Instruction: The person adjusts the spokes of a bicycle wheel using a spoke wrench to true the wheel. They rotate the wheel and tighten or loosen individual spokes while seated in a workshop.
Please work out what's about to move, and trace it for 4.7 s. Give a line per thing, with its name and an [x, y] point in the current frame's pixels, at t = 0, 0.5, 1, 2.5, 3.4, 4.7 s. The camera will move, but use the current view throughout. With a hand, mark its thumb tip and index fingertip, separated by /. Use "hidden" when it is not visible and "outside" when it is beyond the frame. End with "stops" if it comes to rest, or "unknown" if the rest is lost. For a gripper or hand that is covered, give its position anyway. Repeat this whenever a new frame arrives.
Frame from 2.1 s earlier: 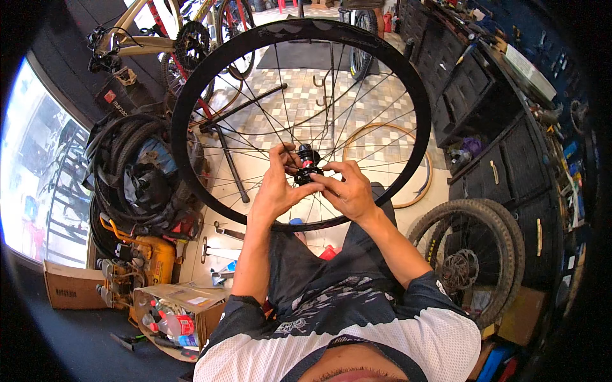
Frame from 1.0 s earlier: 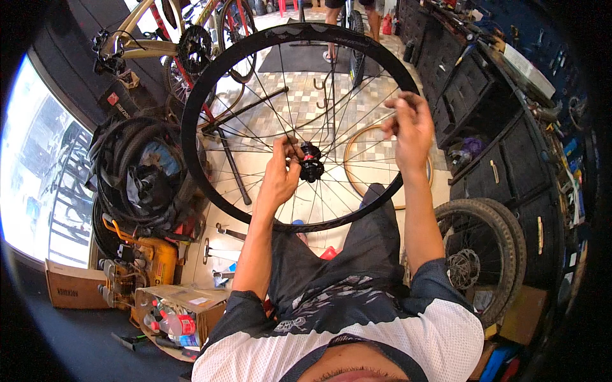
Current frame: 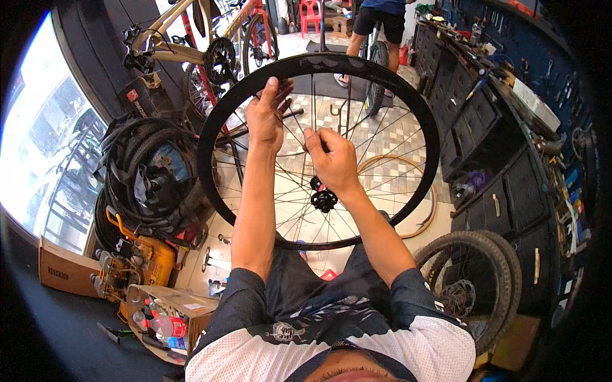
black deep-rim bicycle wheel without tire: [321, 189] [321, 192] [321, 193] [321, 197] stops
left hand: [270, 81]/[278, 81] [277, 87]/[282, 86] [274, 88]/[281, 87] [280, 87]/[283, 87] [279, 87]/[281, 85] [276, 92]/[281, 92]
right hand: [304, 133]/[312, 144] [298, 131]/[301, 113] [301, 137]/[300, 117] [301, 141]/[299, 119] [299, 140]/[297, 114] [299, 142]/[299, 120]

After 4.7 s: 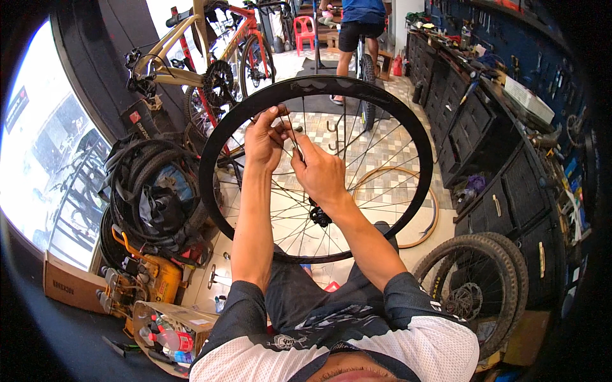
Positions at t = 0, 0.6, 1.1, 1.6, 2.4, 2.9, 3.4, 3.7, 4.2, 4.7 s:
black deep-rim bicycle wheel without tire: [318, 210] [318, 203] [321, 203] [322, 198] [324, 199] stops
left hand: [272, 108]/[277, 108] [269, 108]/[274, 102] [318, 80]/[309, 90] [324, 93]/[325, 95] [328, 94]/[327, 97] [329, 95]/[329, 98] [333, 96]/[331, 97] [327, 95]/[326, 97] stops
right hand: [296, 154]/[295, 133] [295, 149]/[299, 145] [319, 147]/[318, 145] [330, 153]/[339, 127] [334, 153]/[334, 127] [328, 153]/[332, 126] [325, 153]/[332, 123] [325, 155]/[330, 128] stops

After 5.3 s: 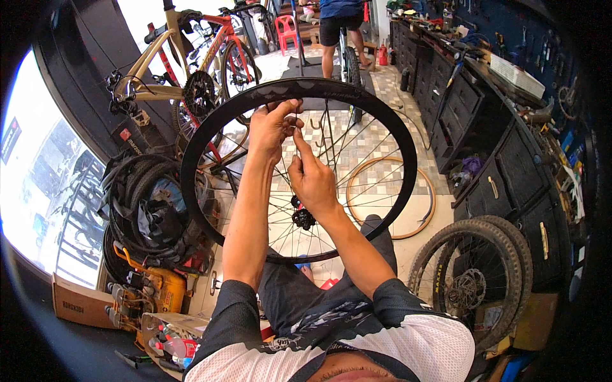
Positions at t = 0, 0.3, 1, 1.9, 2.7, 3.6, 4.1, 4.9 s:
black deep-rim bicycle wheel without tire: [301, 208] [300, 208] [300, 208] [300, 204] [396, 157] [451, 156] [462, 163] [463, 143]
left hand: [295, 103]/[296, 104] [293, 102]/[295, 104] [287, 100]/[291, 102] [270, 91]/[281, 96] [402, 88]/[391, 65] [289, 237]/[285, 239] [320, 233]/[316, 241] [354, 178]/[348, 186]
right hand: [296, 160]/[298, 132] [295, 159]/[298, 132] [294, 159]/[298, 131] [346, 134]/[356, 107] [475, 180]/[475, 172] [467, 152]/[470, 156] [475, 160]/[477, 164] [437, 159]/[441, 149]

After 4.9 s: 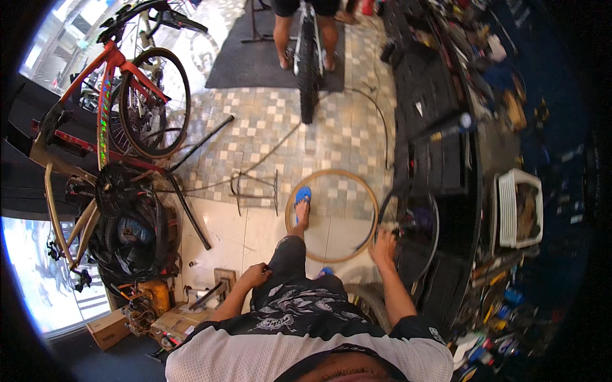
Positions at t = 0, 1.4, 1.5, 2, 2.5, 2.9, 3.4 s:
left hand: [271, 272]/[268, 269] [212, 96]/[212, 105] [210, 92]/[210, 101] [199, 48]/[199, 54] [188, 10]/[189, 12] outside outside
right hand: [369, 244]/[381, 228] [195, 35]/[194, 37] [199, 34]/[199, 36] [226, 7]/[229, 9] outside outside outside

